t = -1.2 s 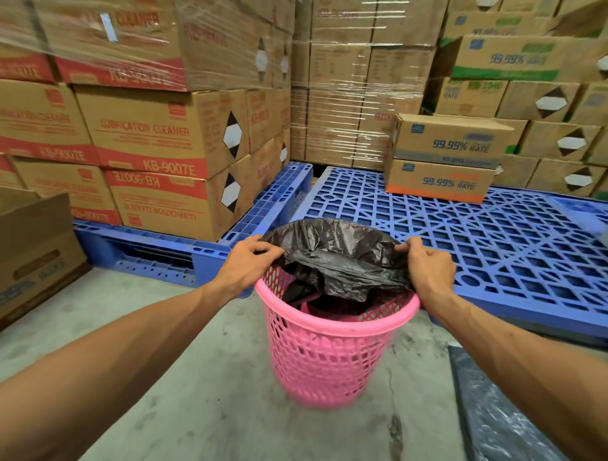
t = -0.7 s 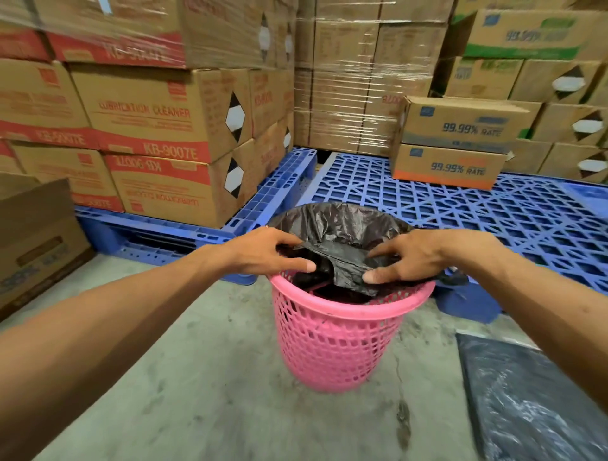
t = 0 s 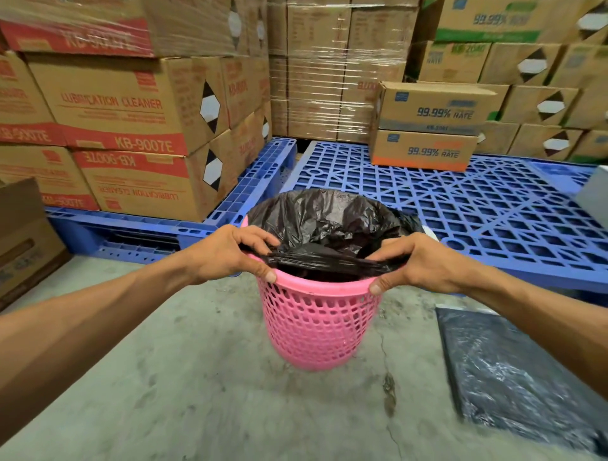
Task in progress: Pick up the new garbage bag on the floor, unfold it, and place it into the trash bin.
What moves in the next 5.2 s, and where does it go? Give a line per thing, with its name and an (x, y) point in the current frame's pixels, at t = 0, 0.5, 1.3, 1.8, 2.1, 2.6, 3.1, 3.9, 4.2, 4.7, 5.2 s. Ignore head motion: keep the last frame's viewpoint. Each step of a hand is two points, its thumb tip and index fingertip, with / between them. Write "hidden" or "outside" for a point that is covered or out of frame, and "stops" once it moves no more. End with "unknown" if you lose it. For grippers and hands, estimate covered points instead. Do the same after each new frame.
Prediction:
black garbage bag: (328, 233) (329, 242) (322, 241) (327, 241) (323, 239) (321, 250) (317, 239) (321, 231) (320, 245) (325, 252) (318, 256)
pink mesh trash bin: (320, 302) (316, 301) (316, 301) (316, 301) (316, 301) (316, 301) (316, 301) (316, 301) (316, 301) (312, 296) (309, 285)
left hand: (273, 281)/(264, 273) (276, 283)/(259, 290) (255, 265)/(258, 270) (275, 208)/(253, 197) (251, 197)/(260, 219) (297, 254)/(287, 241) (397, 242)/(370, 239) (395, 235)/(366, 246) (284, 282)/(268, 278) (288, 242)/(300, 228) (298, 204)/(311, 194)
right hand: (370, 290)/(358, 265) (379, 297)/(375, 297) (373, 232)/(373, 247) (319, 262)/(323, 261) (324, 269)/(334, 268) (335, 255)/(334, 254) (385, 211)/(394, 204) (407, 203)/(404, 199) (378, 258)/(389, 258) (346, 285)/(346, 277) (316, 228)/(315, 229)

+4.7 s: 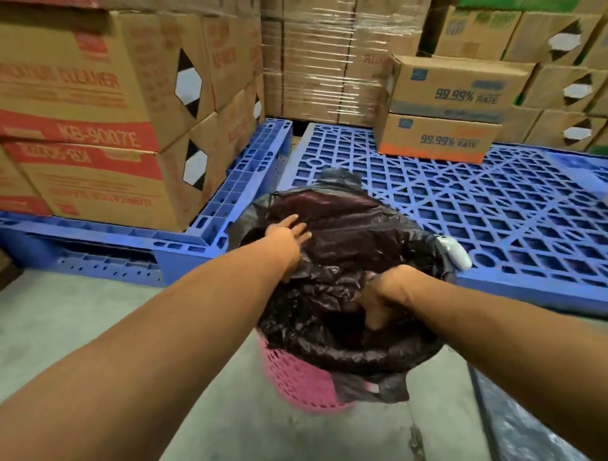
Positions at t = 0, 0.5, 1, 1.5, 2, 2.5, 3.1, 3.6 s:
black garbage bag: (340, 280) (333, 290) (337, 290) (336, 290) (333, 293) (335, 285) (330, 295) (330, 295)
pink mesh trash bin: (323, 333) (321, 326) (326, 323) (329, 319) (326, 317) (329, 313) stops
left hand: (293, 267)/(307, 246) (306, 219)/(321, 205) (303, 203)/(313, 189) (315, 203)/(315, 184) (296, 253)/(320, 222) (284, 257)/(300, 249) (290, 260)/(305, 266) (309, 267)/(321, 267)
right hand: (369, 329)/(366, 311) (331, 255)/(328, 253) (339, 224)/(330, 188) (334, 223)/(332, 182) (339, 273)/(316, 248) (318, 331)/(329, 321) (347, 301)/(353, 291) unknown

